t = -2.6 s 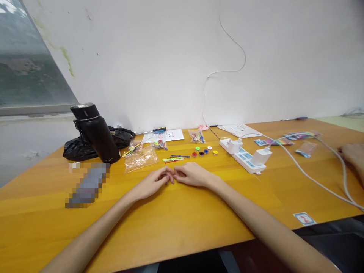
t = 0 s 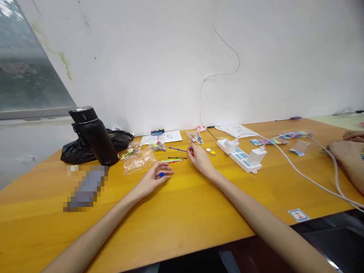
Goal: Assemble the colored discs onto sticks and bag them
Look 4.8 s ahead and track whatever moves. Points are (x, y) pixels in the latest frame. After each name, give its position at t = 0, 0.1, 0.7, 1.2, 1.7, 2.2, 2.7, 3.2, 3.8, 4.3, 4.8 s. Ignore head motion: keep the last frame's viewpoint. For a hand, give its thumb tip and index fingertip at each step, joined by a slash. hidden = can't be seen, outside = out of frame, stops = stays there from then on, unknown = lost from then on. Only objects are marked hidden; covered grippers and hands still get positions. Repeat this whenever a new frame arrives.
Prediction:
blue disc: (162, 174) (162, 174) hidden hidden (159, 168) (163, 169) (164, 172) (164, 169) (164, 169) (163, 168) (162, 166)
blue stick: (179, 149) (174, 151) (163, 163) (165, 163) (164, 161) (163, 165) (161, 172) (161, 171) (162, 171) (161, 169) (160, 167)
left hand: (170, 175)/(168, 167) (170, 174)/(169, 165) (164, 165)/(164, 166) (166, 171)/(166, 166) (166, 169)/(163, 160) (169, 173)/(169, 166) (170, 176)/(173, 167) (170, 172)/(172, 166) (169, 172)/(173, 165) (168, 170)/(171, 164) (167, 168)/(168, 162)
right hand: (188, 151)/(187, 152) (184, 152)/(184, 154) (174, 168)/(175, 167) (173, 167)/(172, 168) (173, 164)/(174, 165) (171, 168)/(171, 169) (168, 173)/(169, 175) (169, 171)/(170, 173) (171, 171)/(170, 171) (173, 169)/(172, 168) (173, 169)/(170, 167)

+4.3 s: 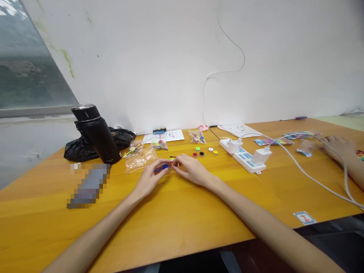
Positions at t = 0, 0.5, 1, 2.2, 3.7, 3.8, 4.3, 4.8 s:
blue disc: (165, 167) (165, 165) (164, 163) (141, 183) (139, 179) stops
blue stick: (163, 168) (162, 167) (163, 164) (140, 184) (137, 179) stops
red disc: (195, 155) (195, 155) (195, 155) (195, 155) (169, 172) stops
left hand: (170, 169)/(173, 163) (169, 167)/(170, 161) (167, 165)/(168, 160) (145, 181)/(149, 177) (175, 176)/(175, 171) (175, 176)/(175, 174) (177, 179)/(179, 180) (177, 179)/(178, 178)
right hand: (175, 168)/(174, 167) (175, 168)/(173, 166) (175, 162)/(176, 167) (173, 170)/(173, 175) (169, 169)/(170, 172) (175, 162)/(174, 166) (180, 164)/(177, 164) (179, 160)/(179, 161)

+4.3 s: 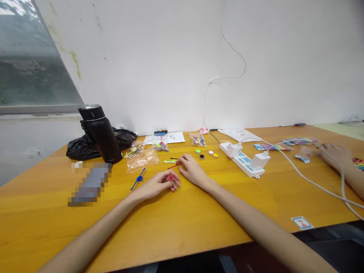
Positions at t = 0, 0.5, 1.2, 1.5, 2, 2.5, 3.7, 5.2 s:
red disc: (171, 177) (171, 176) (169, 170) (168, 167) (168, 168) (168, 169) (164, 162) (173, 169)
red stick: (173, 166) (175, 160) (175, 164) (171, 161) (169, 164) (167, 169) (164, 162) (172, 175)
left hand: (178, 180)/(179, 181) (177, 180)/(178, 179) (173, 171)/(176, 171) (173, 170)/(176, 166) (172, 170)/(175, 170) (173, 172)/(176, 175) (167, 163)/(171, 157) (175, 172)/(178, 172)
right hand: (181, 166)/(177, 165) (179, 161)/(180, 162) (174, 164)/(173, 164) (176, 159)/(178, 163) (174, 165)/(175, 167) (170, 169)/(172, 172) (172, 164)/(172, 169) (174, 162)/(173, 163)

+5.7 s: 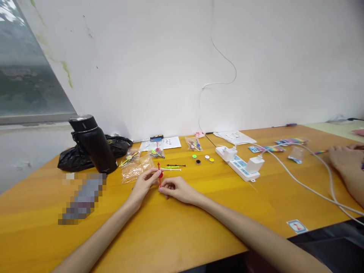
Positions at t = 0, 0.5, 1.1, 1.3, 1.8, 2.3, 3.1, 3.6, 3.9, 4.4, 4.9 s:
red disc: (160, 174) (135, 171) (132, 178) (131, 180) (129, 186) stops
red stick: (160, 176) (136, 173) (129, 186) (126, 192) stops
white disc: (207, 157) (207, 157) (207, 157) (203, 158) (192, 163) (177, 169) (166, 184) (164, 179) stops
white stick: (172, 170) (172, 170) (172, 170) (172, 170) (172, 170) (172, 170) (170, 171) (164, 175) stops
left hand: (162, 172)/(163, 173) (137, 176)/(132, 179) (141, 165)/(137, 171) (159, 176)/(152, 184) (165, 182)/(158, 191) (172, 185)/(170, 174) (174, 188)/(174, 184) (170, 180)/(171, 178) (170, 181)/(171, 179) (171, 182)/(171, 180) (170, 180)/(172, 176)
right hand: (158, 191)/(161, 194) (161, 190)/(160, 195) (168, 177)/(167, 181) (192, 157)/(189, 157) (206, 159)/(201, 158) (178, 167)/(178, 165) (179, 171)/(179, 172) (172, 178)/(173, 178) (171, 180)/(172, 181) (168, 179)/(171, 182) (167, 182)/(171, 185)

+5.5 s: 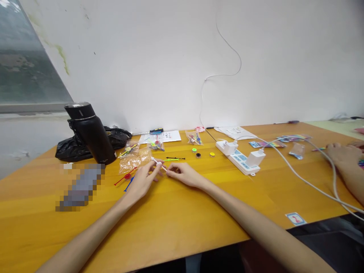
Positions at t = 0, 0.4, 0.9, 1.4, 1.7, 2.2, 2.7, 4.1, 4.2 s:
white disc: (159, 164) (157, 163) (144, 154) (128, 155) (128, 159) (126, 165) (124, 173) stops
white stick: (160, 165) (158, 165) (145, 154) (130, 153) (129, 157) (126, 164) (122, 173) stops
green disc: (194, 150) (194, 150) (194, 150) (194, 150) (194, 150) (194, 150) (194, 150) (167, 167) (167, 167)
left hand: (163, 166)/(166, 163) (160, 163)/(163, 161) (146, 153)/(149, 156) (134, 156)/(132, 156) (132, 163)/(129, 167) (132, 165)/(127, 169) (166, 177)/(163, 181) (170, 168)/(169, 165) (170, 167)/(169, 165)
right hand: (166, 173)/(167, 176) (166, 174)/(167, 177) (167, 173)/(168, 176) (168, 173)/(168, 176) (169, 173)/(167, 176) (169, 174)/(167, 176) (174, 168)/(170, 170) (168, 171)/(166, 167) (169, 170)/(167, 166)

